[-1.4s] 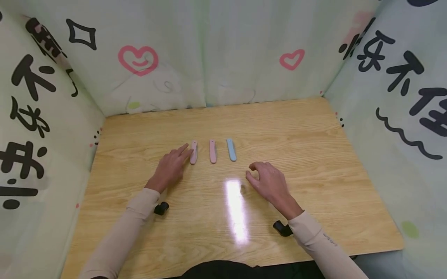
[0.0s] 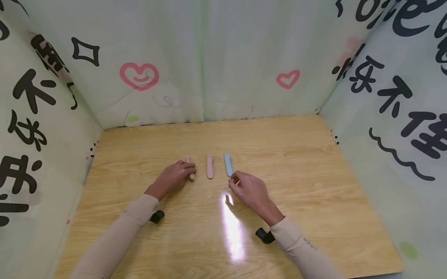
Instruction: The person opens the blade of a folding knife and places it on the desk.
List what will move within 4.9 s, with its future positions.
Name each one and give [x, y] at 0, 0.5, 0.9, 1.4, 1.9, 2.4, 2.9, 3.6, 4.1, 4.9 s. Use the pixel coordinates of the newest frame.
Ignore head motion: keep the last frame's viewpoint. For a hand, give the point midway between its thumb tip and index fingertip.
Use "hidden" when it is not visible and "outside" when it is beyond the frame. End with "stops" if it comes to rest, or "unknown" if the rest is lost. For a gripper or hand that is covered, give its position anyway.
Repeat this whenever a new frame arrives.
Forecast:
pink folding knife: [191, 169] [200, 177] [203, 175] [208, 180] [210, 180] [211, 177] [210, 177] [210, 176] [208, 173] [204, 171]
left hand: [199, 172] [208, 175] [210, 176] [215, 179] [217, 176] [218, 174] [217, 173] [216, 171] [215, 169] [208, 167]
right hand: [236, 180] [225, 180] [222, 175] [221, 176] [220, 176] [222, 176] [224, 175] [226, 175] [230, 174] [232, 172]

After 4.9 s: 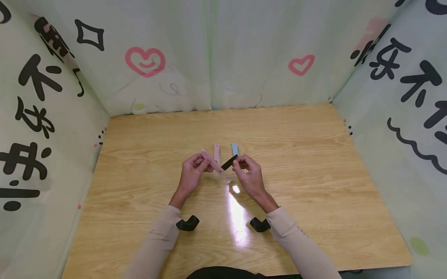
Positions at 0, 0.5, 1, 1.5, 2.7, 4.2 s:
left hand: [216, 158] [215, 156] [215, 159] [214, 154] [207, 155] [211, 160]
right hand: [240, 163] [241, 160] [239, 161] [241, 163] [243, 160] [249, 153]

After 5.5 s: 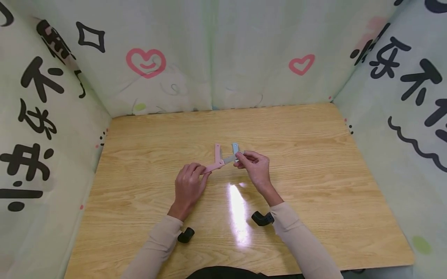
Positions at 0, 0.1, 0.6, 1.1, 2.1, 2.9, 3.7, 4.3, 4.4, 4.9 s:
pink folding knife: [214, 167] [214, 167] [204, 157] [199, 154] stops
left hand: [214, 169] [214, 169] [207, 163] [205, 158] [205, 159] [205, 158] [202, 154] [221, 157] [224, 158] [229, 163]
right hand: [243, 154] [243, 154] [247, 152] [252, 152] [253, 154] [253, 155] [254, 156] [249, 160] stops

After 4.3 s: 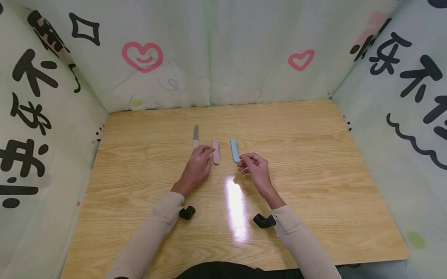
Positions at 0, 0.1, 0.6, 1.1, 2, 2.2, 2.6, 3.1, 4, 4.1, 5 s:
pink folding knife: [216, 152] [216, 152] [217, 151] [218, 151] [219, 153] [220, 153] [221, 164] [225, 165] [225, 166] [224, 166] [221, 169]
left hand: [219, 153] [223, 155] [228, 160] [229, 163] [228, 152] [228, 151] [228, 151] [233, 151] [232, 153] [231, 153] [226, 154]
right hand: [247, 156] [247, 157] [248, 156] [246, 158] [239, 161] [236, 163] [232, 162] [234, 163] [235, 164] stops

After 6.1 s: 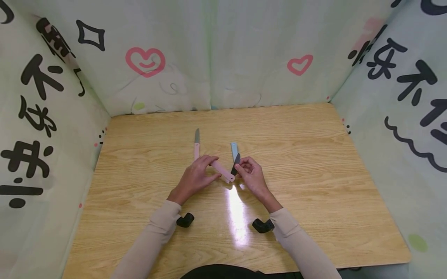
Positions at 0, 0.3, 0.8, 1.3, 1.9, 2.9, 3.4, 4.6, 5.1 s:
pink folding knife: [222, 170] [222, 171] [223, 176] [224, 173] [223, 171] [226, 175] [229, 170] [220, 152] [219, 152]
left hand: [226, 166] [224, 167] [225, 176] [227, 171] [225, 172] [231, 177] [232, 174] [227, 154] [226, 155]
right hand: [242, 164] [244, 163] [246, 162] [247, 160] [248, 158] [248, 157] [246, 157] [251, 161] [251, 162]

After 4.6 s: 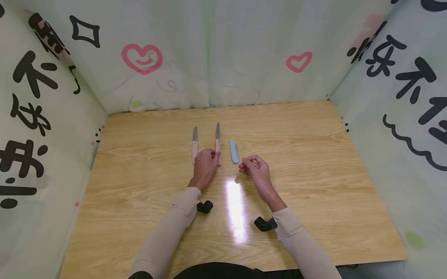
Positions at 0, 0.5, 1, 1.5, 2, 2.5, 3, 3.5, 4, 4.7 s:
right hand: [249, 160] [249, 161] [248, 162] [248, 162] [248, 162] [245, 159] [241, 155] [242, 157] [244, 157] [241, 155]

